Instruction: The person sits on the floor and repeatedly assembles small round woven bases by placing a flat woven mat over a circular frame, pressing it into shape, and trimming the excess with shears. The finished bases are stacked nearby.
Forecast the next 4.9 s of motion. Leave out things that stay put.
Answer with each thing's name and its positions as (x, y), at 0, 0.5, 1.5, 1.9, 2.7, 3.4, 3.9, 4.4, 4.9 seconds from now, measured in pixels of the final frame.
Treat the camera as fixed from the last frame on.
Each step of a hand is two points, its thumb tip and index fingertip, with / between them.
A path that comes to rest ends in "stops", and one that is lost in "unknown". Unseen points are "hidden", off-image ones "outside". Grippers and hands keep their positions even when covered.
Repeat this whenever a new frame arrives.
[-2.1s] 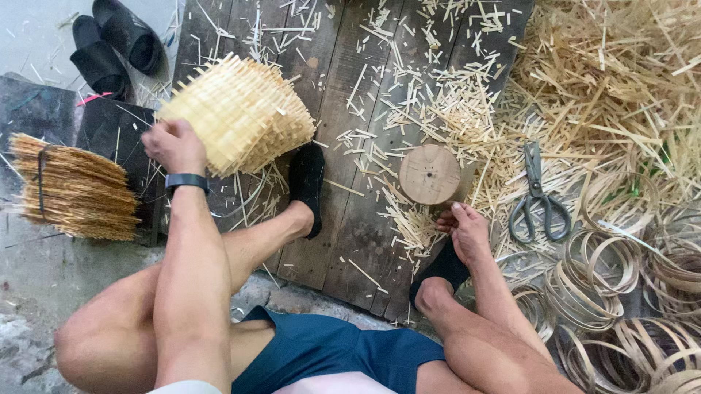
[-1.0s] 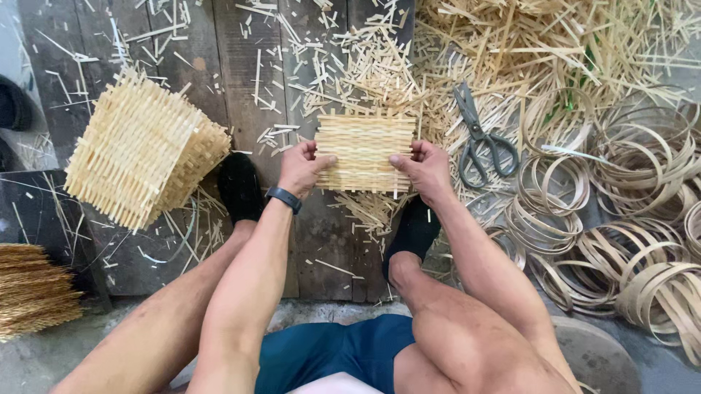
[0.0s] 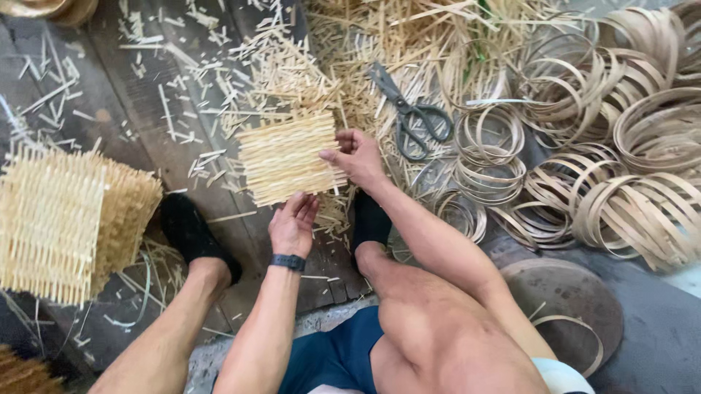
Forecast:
woven bamboo mat: (290, 159) (291, 160) (291, 160) (291, 160) (291, 160) (291, 160) (303, 162) stops
thin bamboo ring: hidden (487, 134) (347, 225) (339, 220) (334, 203) (305, 162) stops
left hand: (298, 196)/(296, 194) (344, 219)/(344, 221) (296, 139)/(318, 186) (285, 140)/(313, 175) (300, 160)/(291, 176) (269, 159)/(265, 152) (272, 163)/(267, 159) stops
right hand: (325, 153)/(335, 138) (478, 130)/(485, 133) (332, 194)/(318, 183) (311, 185)/(310, 172) (337, 151)/(377, 170) (333, 145)/(338, 143) (338, 149)/(340, 143) stops

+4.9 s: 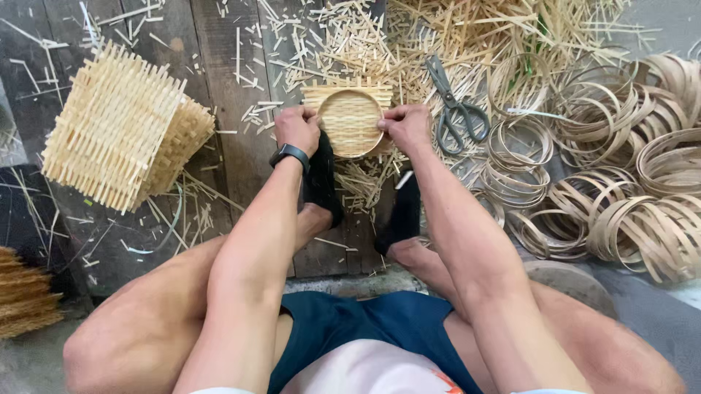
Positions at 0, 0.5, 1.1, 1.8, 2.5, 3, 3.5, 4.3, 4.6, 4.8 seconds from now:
woven bamboo mat: (348, 120) (351, 121) (362, 113) (354, 109) (348, 116) (348, 104) (352, 90) (359, 67) (362, 61) (361, 61)
round wooden mold with handle: hidden hidden hidden hidden hidden (345, 126) (344, 113) (347, 107) (349, 105) (354, 107)
metal shears: (451, 105) (451, 105) (451, 105) (451, 105) (451, 105) (451, 105) (439, 102) (389, 143) (415, 128) (403, 115)
thin bamboo ring: (350, 123) (352, 124) (358, 120) (351, 123) (344, 121) (341, 108) (342, 112) (346, 105) (348, 103) (354, 104)
left hand: (317, 116)/(314, 115) (321, 103)/(314, 98) (353, 82)/(354, 79) (349, 81)/(347, 86) (318, 96)/(318, 99) (329, 110)/(326, 93) (353, 129)/(337, 93) (359, 131)/(346, 94) (362, 132)/(348, 93) (377, 128)/(357, 95)
right hand: (381, 122)/(385, 115) (384, 112)/(387, 114) (351, 149)/(351, 167) (363, 93)/(367, 92) (422, 90)/(409, 102) (532, 79)/(538, 94) (441, 135)/(462, 117) (381, 148)/(389, 160) (411, 141)/(428, 142) (411, 132)/(431, 116)

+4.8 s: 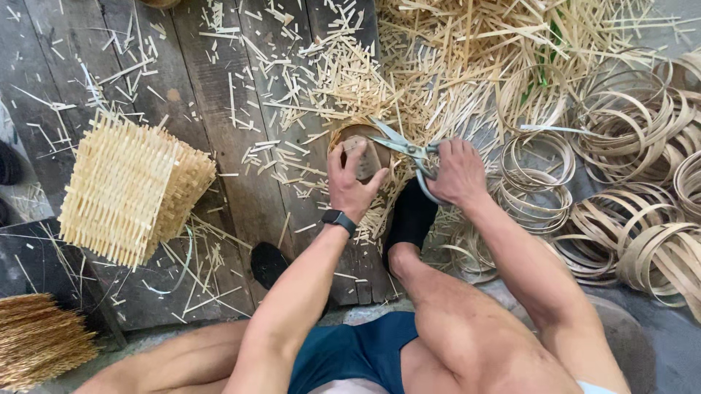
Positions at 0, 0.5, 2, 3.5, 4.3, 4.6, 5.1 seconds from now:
round wooden mold with handle: (358, 154) (362, 155) (364, 156) (362, 159) (370, 158) (374, 162) (378, 167)
metal shears: (415, 152) (413, 147) (427, 139) (415, 142) (456, 124) (475, 121) (475, 121)
thin bamboo ring: (358, 151) (361, 152) (363, 154) (363, 156) (370, 157) (374, 160) (378, 165)
left hand: (384, 173)/(360, 143) (375, 178)/(354, 137) (376, 179)/(362, 142) (385, 174)/(377, 145) (380, 179)/(374, 146) (353, 142)/(345, 132) (361, 148)/(356, 144)
right hand: (423, 172)/(444, 154) (436, 159)/(448, 151) (442, 147)/(459, 141) (432, 158)/(449, 144) (459, 142)/(477, 136) (444, 148)/(453, 133) (399, 147)/(400, 146)

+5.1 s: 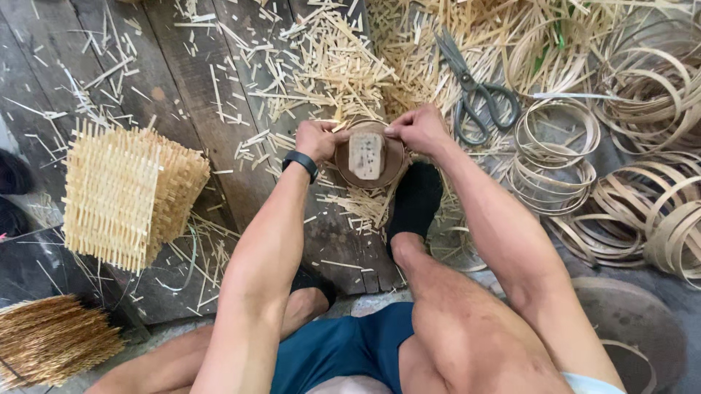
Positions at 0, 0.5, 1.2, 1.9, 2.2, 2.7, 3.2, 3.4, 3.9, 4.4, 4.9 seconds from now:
woven bamboo mat: hidden hidden (364, 159) (267, 130) hidden hidden hidden hidden hidden hidden hidden
woven bamboo mat: (112, 197) (112, 197) (112, 197) (112, 197) (112, 197) (112, 197) (105, 209) (107, 206) (326, 163) (335, 157) (334, 153)
round wooden mold with handle: (368, 154) (363, 163) (380, 174) (392, 172) (375, 172) (342, 143) (335, 147) (335, 147) hidden hidden hidden
thin bamboo ring: (368, 152) (363, 163) (366, 162) (267, 130) hidden hidden hidden hidden hidden hidden hidden
left hand: (349, 135)/(344, 131) (341, 174)/(349, 172) (351, 180)/(345, 161) (218, 110)/(237, 121) (266, 113)/(282, 129) (240, 157)/(215, 141) (145, 193)/(110, 185) (144, 186)/(136, 187) (345, 203)/(348, 188) (312, 167)/(304, 159) (333, 190)/(331, 187)
right hand: (388, 132)/(390, 130) (386, 168)/(390, 169) (376, 180)/(388, 163) (400, 180)/(401, 161) (388, 179)/(386, 158) (365, 154)/(363, 151) (379, 150)/(375, 155) (378, 153)/(374, 157) (368, 158)/(366, 151) (368, 158)/(373, 144) (367, 154)/(374, 139)

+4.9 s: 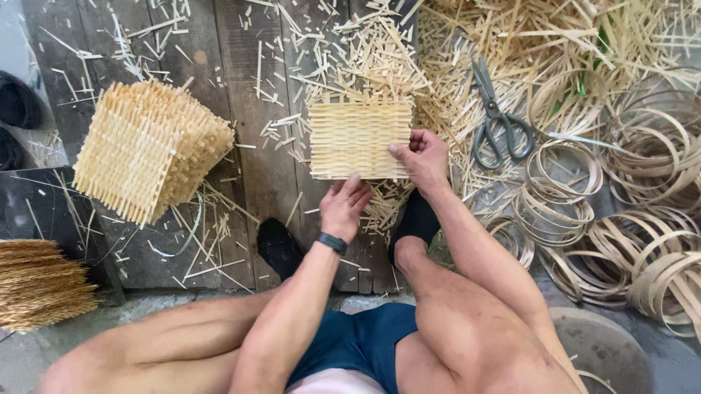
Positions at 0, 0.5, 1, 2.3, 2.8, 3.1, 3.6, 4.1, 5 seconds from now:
thin bamboo ring: hidden hidden hidden (512, 248) (531, 281) (511, 255) (491, 227) (431, 247) (404, 200)
curled bamboo strip: hidden hidden hidden (514, 255) (541, 280) (643, 275) (632, 239) (623, 207) (623, 207)
left hand: (352, 176)/(349, 173) (354, 177)/(350, 178) (363, 188)/(363, 189) (489, 198)/(481, 218) (505, 232)/(497, 231) (497, 218)/(493, 221) (455, 194)/(464, 183) (391, 140)/(393, 197) (367, 146)/(367, 162)
right hand: (391, 147)/(399, 135) (389, 148)/(399, 137) (526, 122)/(538, 119) (546, 301)/(545, 292) (575, 333)/(576, 322) (678, 305)/(673, 300) (515, 213)/(530, 193) (416, 206)/(403, 194) (438, 149)/(424, 174)

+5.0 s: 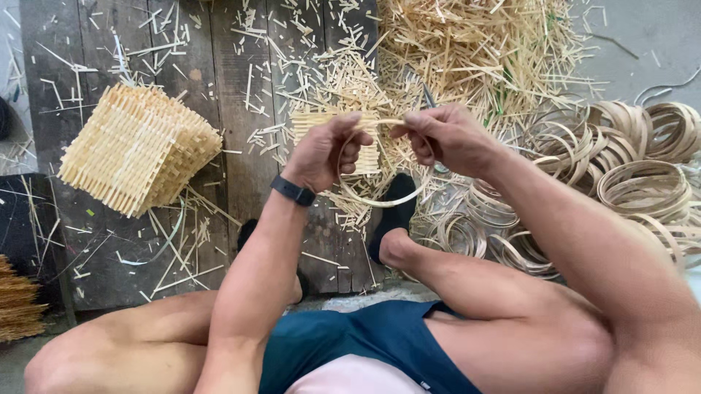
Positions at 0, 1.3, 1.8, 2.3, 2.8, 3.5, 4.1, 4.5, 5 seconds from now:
thin bamboo ring: (382, 163) (342, 148) stops
left hand: (351, 117)/(351, 132) (312, 146)/(308, 139) (310, 143)/(306, 143) (313, 151)/(305, 151) (315, 149)/(309, 163) (319, 145)/(310, 141) (310, 144)/(305, 149) (312, 142)/(306, 144) (313, 143)/(308, 140)
right hand: (409, 117)/(398, 141) (372, 147)/(374, 142) (371, 145)/(373, 141) (370, 144)/(373, 142) (371, 142)/(372, 139) (371, 145)/(375, 139) (375, 146)/(372, 142) (371, 141)/(371, 140) (368, 144)/(371, 140)

